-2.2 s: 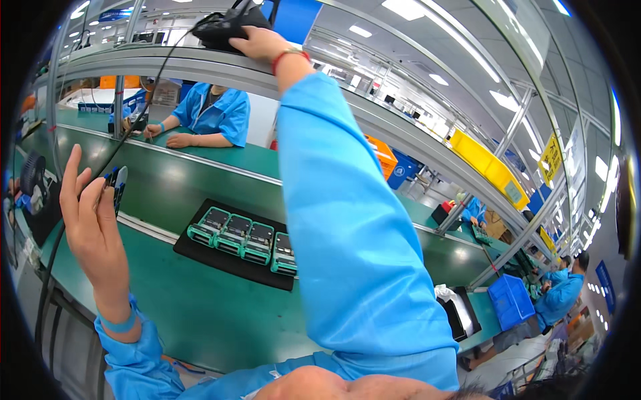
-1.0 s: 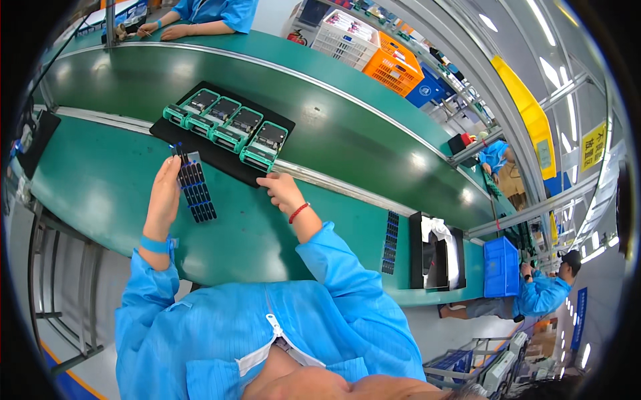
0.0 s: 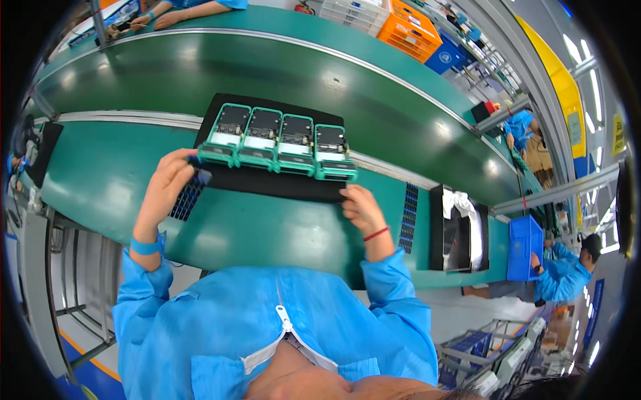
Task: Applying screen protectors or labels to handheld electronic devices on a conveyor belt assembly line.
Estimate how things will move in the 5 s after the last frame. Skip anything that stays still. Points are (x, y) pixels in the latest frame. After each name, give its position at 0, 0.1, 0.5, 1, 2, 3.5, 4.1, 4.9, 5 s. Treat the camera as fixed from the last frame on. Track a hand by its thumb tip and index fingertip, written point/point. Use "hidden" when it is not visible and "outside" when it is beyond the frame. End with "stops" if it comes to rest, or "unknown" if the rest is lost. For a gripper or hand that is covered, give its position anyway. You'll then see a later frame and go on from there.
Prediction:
sheet of black labels: (189, 195) (210, 211) (261, 199) (239, 197) (201, 194) (203, 211) (164, 221) (242, 212) (245, 213)
black foam tray: (270, 152) (284, 159) stops
green handheld terminal: (225, 134) (238, 145) (240, 144) (239, 142) (229, 152) stops
green handheld terminal: (260, 138) (274, 148) (275, 149) (275, 148) (265, 152) stops
green handheld terminal: (295, 144) (310, 154) (310, 156) (308, 153) (302, 152) stops
green handheld terminal: (334, 152) (348, 163) (342, 159) (340, 152) (341, 146) (336, 152) stops
left hand: (190, 172)/(192, 172) (212, 197)/(212, 196) (253, 200)/(251, 195) (258, 189)/(255, 181) (195, 164)/(199, 166) (202, 185)/(205, 192) (214, 201)/(206, 203) (238, 194)/(235, 197) (245, 199)/(240, 199)
right hand: (342, 191)/(345, 192) (364, 201)/(364, 197) (333, 202)/(337, 169) (322, 187)/(324, 165) (333, 203)/(360, 157) (242, 185)/(246, 181) (246, 162)/(254, 153) (276, 166)/(279, 166) (277, 166)/(280, 167)

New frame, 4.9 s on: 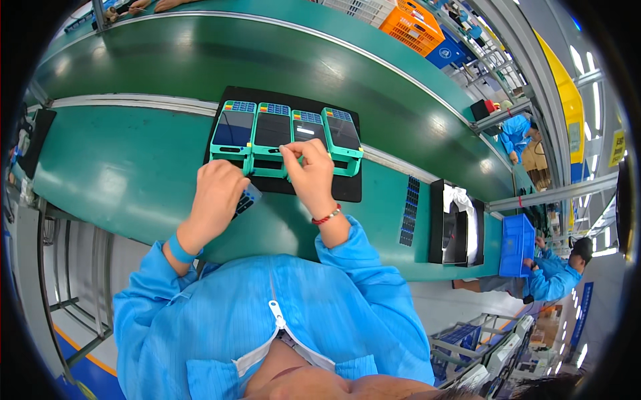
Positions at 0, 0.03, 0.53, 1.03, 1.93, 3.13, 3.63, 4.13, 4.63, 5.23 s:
sheet of black labels: (246, 198) (249, 199) (191, 199) (256, 212) (295, 195) (290, 192) (344, 185) (338, 184) (328, 186) (212, 170)
left hand: (243, 179)/(239, 182) (250, 184)/(244, 184) (252, 184)/(244, 184) (262, 172)/(267, 188) (292, 188)/(286, 185) (293, 172)/(282, 181) (333, 186)/(326, 182) (330, 181)/(321, 178) (332, 176)/(323, 172) (206, 144)/(222, 128)
right hand: (284, 150)/(287, 151) (285, 150)/(287, 152) (286, 148)/(299, 134) (281, 173)/(285, 170) (319, 158)/(333, 156) (332, 183)/(338, 181) (355, 153)/(358, 154) (351, 149)/(359, 146) (349, 148)/(358, 146) (303, 206)/(287, 221)

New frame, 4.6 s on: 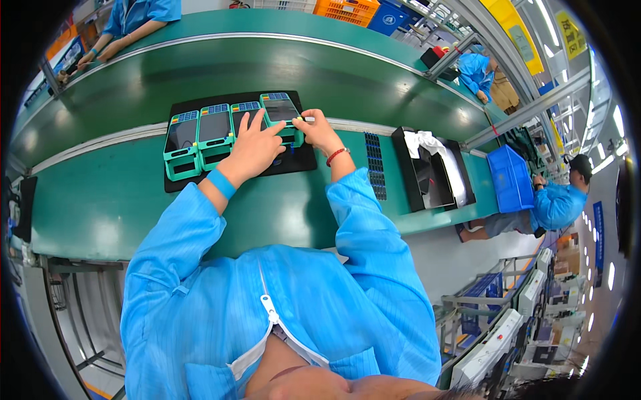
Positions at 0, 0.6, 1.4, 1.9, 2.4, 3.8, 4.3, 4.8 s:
sheet of black labels: (279, 160) (164, 170) (192, 154) (194, 154) (234, 175) (214, 179) (213, 181) (191, 179)
left hand: (281, 150)/(272, 149) (153, 150)/(165, 134) (178, 133)/(192, 135) (180, 138)/(191, 142) (229, 157)/(230, 167) (213, 160)/(217, 173) (214, 162)/(215, 174) (190, 164)/(194, 169)
right hand: (293, 121)/(303, 118) (258, 183)/(250, 204) (221, 121)/(216, 125) (215, 107)/(210, 111) (241, 159)/(243, 161) (229, 162)/(232, 163) (227, 161)/(230, 164) (202, 165)/(205, 166)

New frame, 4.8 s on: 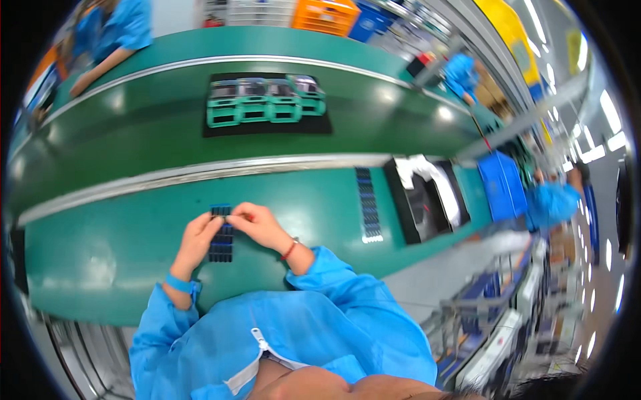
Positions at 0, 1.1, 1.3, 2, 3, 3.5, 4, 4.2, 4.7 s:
sheet of black labels: (221, 235) (214, 240) (216, 240) (219, 241) (213, 238) (211, 227) (186, 220) stops
left hand: (218, 220)/(222, 223) (206, 220)/(214, 227) (211, 223)/(216, 226) (214, 233)/(220, 228) (203, 223)/(206, 231) (203, 225)/(214, 214) (181, 203)/(192, 205) (181, 202)/(191, 204) (188, 204)/(197, 207)

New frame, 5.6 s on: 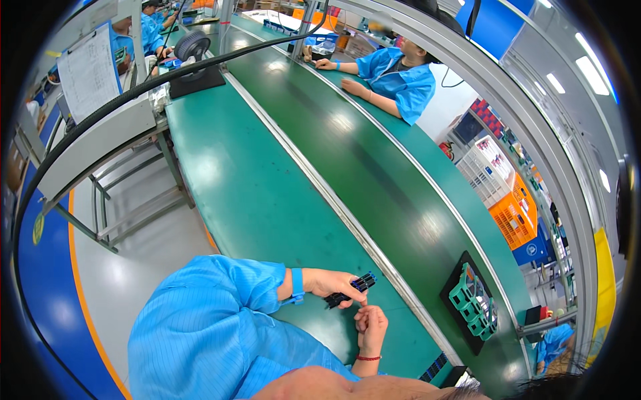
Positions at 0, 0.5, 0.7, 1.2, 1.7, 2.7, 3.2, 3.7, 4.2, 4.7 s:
left hand: (365, 298)/(363, 303) (365, 295)/(367, 301) (365, 293)/(364, 298) (365, 295)/(357, 297) (364, 297)/(360, 302) (361, 298)/(357, 301) (357, 288)/(360, 292) (358, 259)/(369, 269) (358, 261)/(363, 267) (360, 284)/(363, 297)
right hand: (373, 307)/(361, 310) (382, 308)/(366, 306) (389, 306)/(374, 304) (375, 305)/(367, 304) (374, 305)/(366, 303) (364, 304)/(358, 305) (361, 300)/(352, 303) (352, 301)/(353, 294) (352, 300)/(347, 301) (372, 300)/(355, 306)

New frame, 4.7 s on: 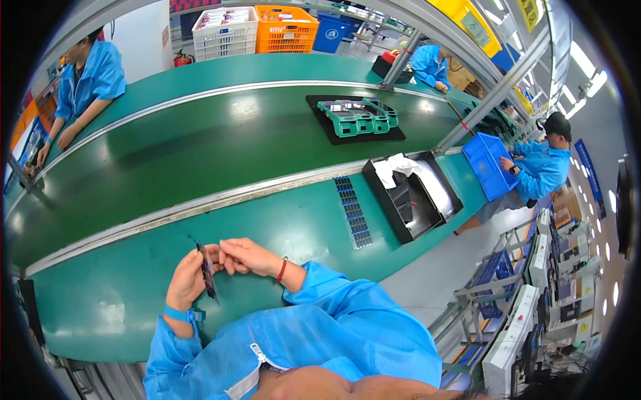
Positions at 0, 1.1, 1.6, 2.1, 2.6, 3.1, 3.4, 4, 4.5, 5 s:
left hand: (199, 249)/(217, 249) (198, 263)/(218, 260) (196, 254)/(213, 253) (190, 251)/(206, 247) (194, 257)/(209, 261) (192, 254)/(208, 253) (195, 254)/(210, 252) (194, 265)/(206, 269) (193, 258)/(205, 261) (204, 252)/(210, 256)
right hand: (224, 241)/(224, 260) (228, 244)/(232, 268) (226, 239)/(234, 258) (226, 234)/(236, 255) (222, 245)/(230, 268) (220, 240)/(228, 265) (223, 238)/(230, 262) (217, 252)/(227, 275) (216, 248)/(231, 273) (219, 254)/(222, 253)

